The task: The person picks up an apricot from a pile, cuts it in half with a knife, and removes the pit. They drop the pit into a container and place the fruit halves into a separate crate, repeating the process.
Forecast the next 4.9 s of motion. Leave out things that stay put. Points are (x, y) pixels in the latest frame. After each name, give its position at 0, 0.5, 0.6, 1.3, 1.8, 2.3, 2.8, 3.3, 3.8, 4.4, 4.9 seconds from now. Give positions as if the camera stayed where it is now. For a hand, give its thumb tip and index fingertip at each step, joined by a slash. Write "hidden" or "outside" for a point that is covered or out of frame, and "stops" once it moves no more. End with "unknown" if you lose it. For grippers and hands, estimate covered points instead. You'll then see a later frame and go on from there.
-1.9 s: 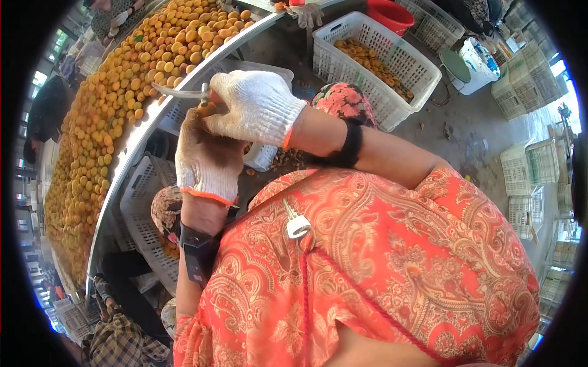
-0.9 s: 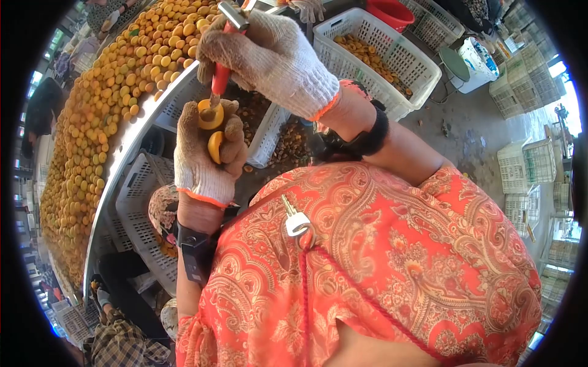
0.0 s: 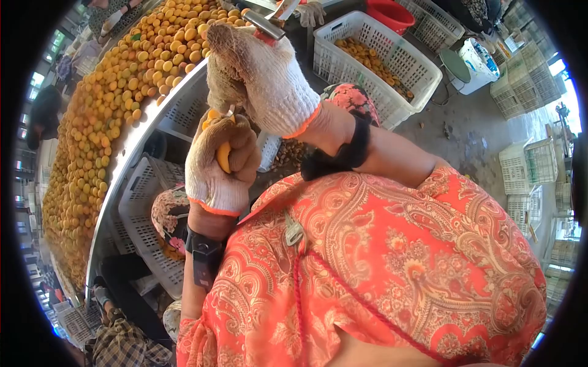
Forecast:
red-handled curved knife: (265, 35) (253, 38) (253, 39) (258, 39) (246, 24) (251, 34) (258, 20) (264, 21) (246, 44) (255, 28) (241, 41)
orange apricot: (219, 136) (221, 133) (223, 133) (236, 124) (230, 125) (227, 128) (234, 126) (229, 124) (233, 128) stops
left hand: (223, 120)/(227, 130) (227, 116)/(232, 121) (237, 117)/(235, 106) (229, 95)/(243, 100) (214, 98)/(235, 104) (214, 102)/(235, 114) (227, 109)/(241, 110) (232, 116)/(239, 102) (249, 129)/(249, 116) (242, 115)/(244, 103) (213, 98)/(234, 108)
right hand: (214, 31)/(225, 62) (232, 20)/(255, 60) (237, 25)/(240, 52) (242, 31)/(257, 53) (212, 26)/(218, 50) (224, 33)/(240, 60) (218, 23)/(232, 53) (214, 24)/(224, 51) (195, 52)/(211, 74) (226, 27)/(247, 50) (214, 53)/(226, 68)

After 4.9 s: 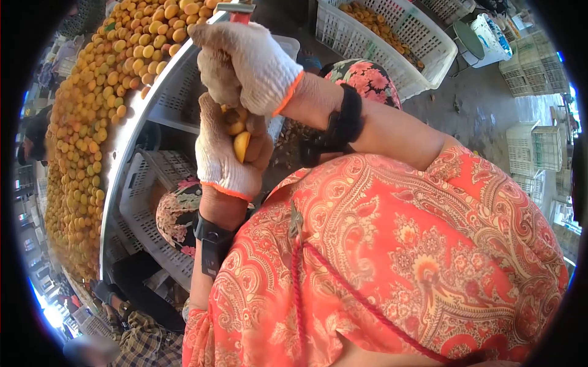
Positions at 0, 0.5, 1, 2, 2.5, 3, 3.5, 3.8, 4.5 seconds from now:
red-handled curved knife: (239, 17) (238, 23) (218, 17) (251, 52) (256, 64) (259, 59) (228, 49) (195, 98) (185, 117)
orange apricot: (238, 132) (230, 126) (194, 121) hidden hidden hidden hidden hidden hidden
yellow-orange apricot: hidden hidden hidden hidden hidden hidden (145, 62) (144, 110) (137, 122)
left hand: (206, 96)/(237, 107) (204, 94)/(233, 102) (167, 97)/(196, 92) (89, 209)/(90, 202) (152, 44)/(151, 36) (163, 51)/(158, 48) (132, 69)/(135, 44) (138, 127)/(140, 87) (139, 126)/(126, 100)
right hand: (201, 38)/(221, 57) (208, 28)/(238, 49) (200, 33)/(219, 58) (249, 65)/(252, 70) (253, 71)/(262, 73) (259, 67)/(267, 69) (226, 61)/(229, 71) (202, 124)/(212, 110) (188, 146)/(202, 125)

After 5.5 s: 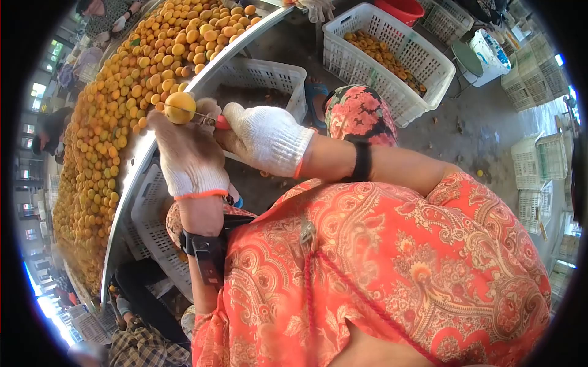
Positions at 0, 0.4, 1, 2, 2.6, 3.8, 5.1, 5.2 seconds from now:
red-handled curved knife: (215, 120) (216, 113) (219, 116) (234, 67) (243, 49) (218, 79) (241, 50) (243, 37)
yellow-orange apricot: (180, 107) (193, 103) (186, 103) hidden hidden hidden (215, 138) (219, 139)
left hand: (156, 112)/(188, 95) (175, 106)/(199, 92) (169, 107)/(187, 94) (249, 109)/(236, 80) (231, 95)/(243, 84) (208, 102)/(233, 89) (191, 126)/(225, 120) (181, 123)/(221, 106)
right hand: (225, 141)/(231, 120) (219, 131)/(227, 116) (226, 136)/(234, 123) (234, 90)/(251, 86) (236, 72)/(251, 69) (209, 89)/(217, 90) (223, 68)/(220, 73) (224, 52)/(219, 65)

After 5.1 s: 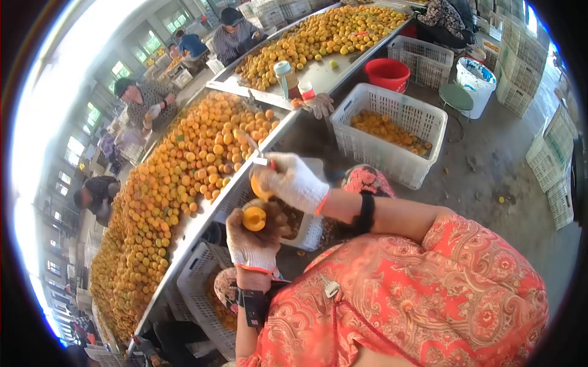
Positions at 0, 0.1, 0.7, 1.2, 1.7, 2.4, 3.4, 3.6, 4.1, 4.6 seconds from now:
red-handled curved knife: (264, 162) (263, 157) (248, 183) (270, 173) (261, 169) (276, 180) (261, 193) (258, 197) (280, 180) (278, 199)
yellow-orange apricot: (254, 215) (257, 215) (257, 224) (250, 225) (247, 223) (250, 222) (259, 211) (256, 217) (236, 234) (211, 235)
left hand: (240, 208)/(260, 204) (234, 205)/(257, 196) (256, 210)/(251, 194) (244, 217)/(248, 206) (244, 215)/(241, 200) (250, 212)/(241, 201) (244, 188)/(260, 193) (241, 193)/(252, 193) (212, 223)/(235, 219) (186, 229)/(214, 215)
right hand: (255, 174)/(254, 177) (255, 167)/(253, 173) (239, 198)/(247, 197) (247, 163)/(259, 170) (235, 180)/(232, 174) (259, 172)/(263, 185) (264, 202)/(258, 189) (265, 210)/(254, 192) (259, 196)/(258, 197) (268, 212)/(271, 214)

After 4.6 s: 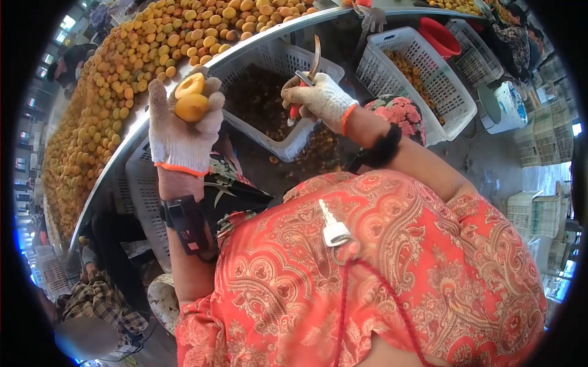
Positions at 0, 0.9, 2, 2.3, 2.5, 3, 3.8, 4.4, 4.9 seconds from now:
red-handled curved knife: (305, 81) (304, 100) (318, 51) (290, 61) (282, 67) (280, 72) (284, 74) (288, 67) (282, 71)
yellow-orange apricot: hidden hidden (252, 25) (258, 47) (249, 52) (245, 54) (265, 50) (271, 46) (267, 54)
left hand: (154, 79)/(207, 68) (202, 29)/(204, 28) (250, 21)/(254, 15) (269, 54)/(259, 34) (260, 64)/(250, 40) (257, 66)/(247, 40) (258, 44)/(261, 38) (257, 40)/(274, 47) (249, 42)/(269, 49)
right hand: (283, 93)/(284, 97) (303, 107)/(307, 107) (315, 55)/(315, 59) (291, 68)/(293, 73) (281, 78)/(287, 78) (282, 88)/(288, 81) (280, 86)/(292, 82) (284, 82)/(298, 79) (279, 83)/(293, 76)

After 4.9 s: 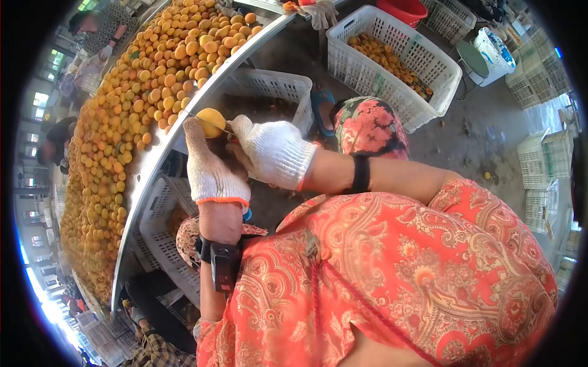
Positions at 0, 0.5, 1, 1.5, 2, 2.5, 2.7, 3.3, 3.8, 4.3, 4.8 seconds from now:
red-handled curved knife: (231, 135) (222, 96) (217, 99) (208, 130) (245, 73) (257, 43) (258, 43) (248, 60) (263, 58) (237, 79) (218, 121)
yellow-orange apricot: (210, 123) (214, 127) (219, 137) (223, 146) (227, 155) (232, 168) (239, 174) (250, 179) (245, 133) (218, 137) (214, 152)
left hand: (186, 122)/(212, 114) (217, 121)/(221, 104) (203, 117)/(238, 102) (202, 138)/(246, 121) (213, 136)/(239, 160) (202, 147)/(236, 134) (203, 147)/(247, 142) (255, 172)/(258, 164) (263, 141)/(251, 115) (203, 111)/(221, 127) (204, 136)/(212, 120)
right hand: (232, 148)/(243, 134) (209, 109)/(222, 106) (212, 117)/(227, 109) (214, 147)/(223, 135) (229, 94)/(234, 106) (223, 44)/(228, 69) (210, 48)/(220, 75) (215, 78)/(246, 106) (235, 65)/(256, 86) (218, 91)/(221, 88) (225, 141)/(225, 126)

